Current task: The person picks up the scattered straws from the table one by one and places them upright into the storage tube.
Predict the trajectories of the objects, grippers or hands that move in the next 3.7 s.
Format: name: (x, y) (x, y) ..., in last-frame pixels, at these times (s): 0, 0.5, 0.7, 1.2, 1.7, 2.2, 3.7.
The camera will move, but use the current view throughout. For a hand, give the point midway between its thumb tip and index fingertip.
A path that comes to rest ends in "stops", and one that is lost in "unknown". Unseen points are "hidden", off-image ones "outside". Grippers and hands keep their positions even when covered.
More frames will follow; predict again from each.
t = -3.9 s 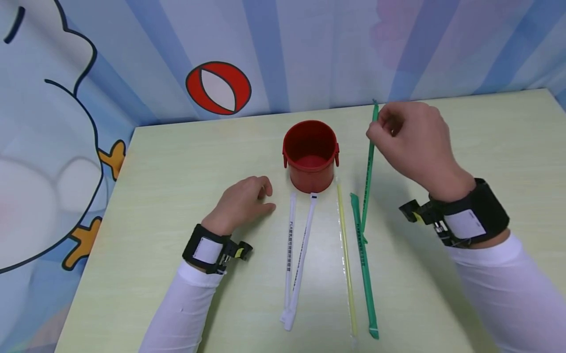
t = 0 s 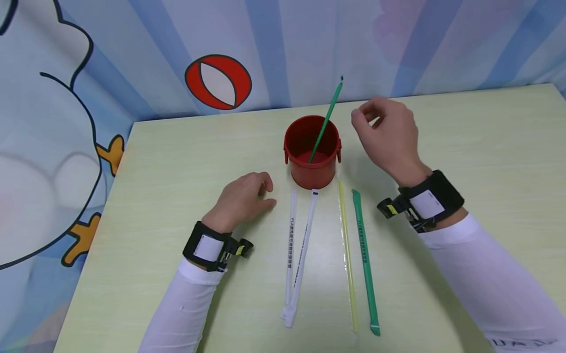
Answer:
white wrapped straw: (290, 253) (290, 253) (290, 253) (290, 253) (290, 253) (281, 254) (248, 176)

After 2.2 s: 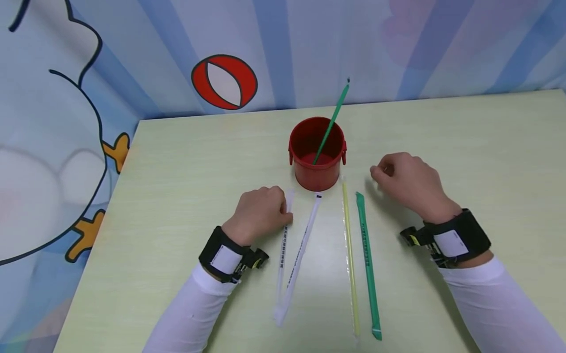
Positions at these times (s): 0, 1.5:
white wrapped straw: (283, 255) (252, 176)
left hand: (282, 216) (242, 148)

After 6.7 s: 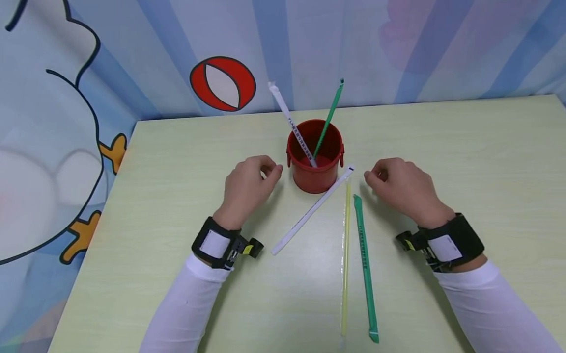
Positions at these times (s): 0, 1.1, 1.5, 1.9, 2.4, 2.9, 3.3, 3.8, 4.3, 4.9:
wide green wrapped straw: (366, 267) (366, 267) (366, 267) (378, 263) (377, 247) (367, 222) (363, 201) (364, 178) (364, 155) (361, 128)

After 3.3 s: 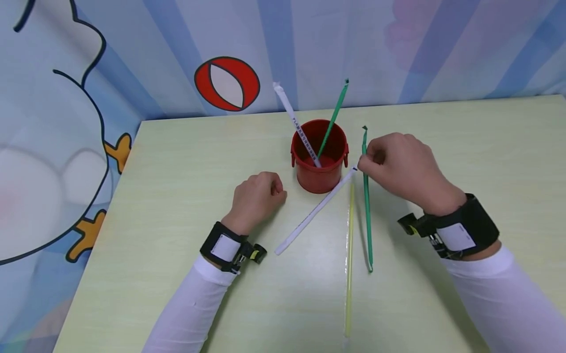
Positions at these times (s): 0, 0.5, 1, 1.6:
wide green wrapped straw: (367, 201) (369, 179) (369, 155) (366, 128)
right hand: (364, 166) (367, 146) (371, 122) (372, 95)

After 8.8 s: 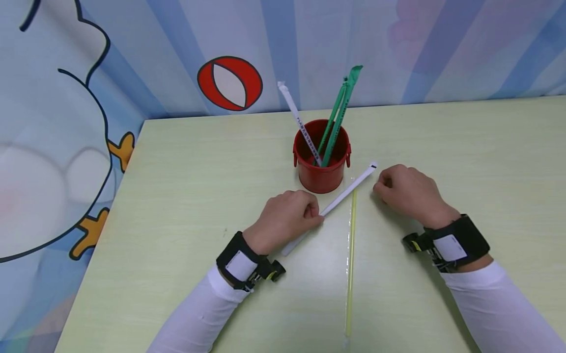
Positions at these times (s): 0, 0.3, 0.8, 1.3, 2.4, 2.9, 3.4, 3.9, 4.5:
white wrapped straw: (330, 209) (333, 209) (337, 206) (334, 190) (303, 126) (279, 92) (271, 85) (270, 91) (281, 108)
left hand: (315, 217) (318, 217) (321, 215) (318, 204) (296, 152) (284, 126) (281, 116) (282, 119) (291, 135)

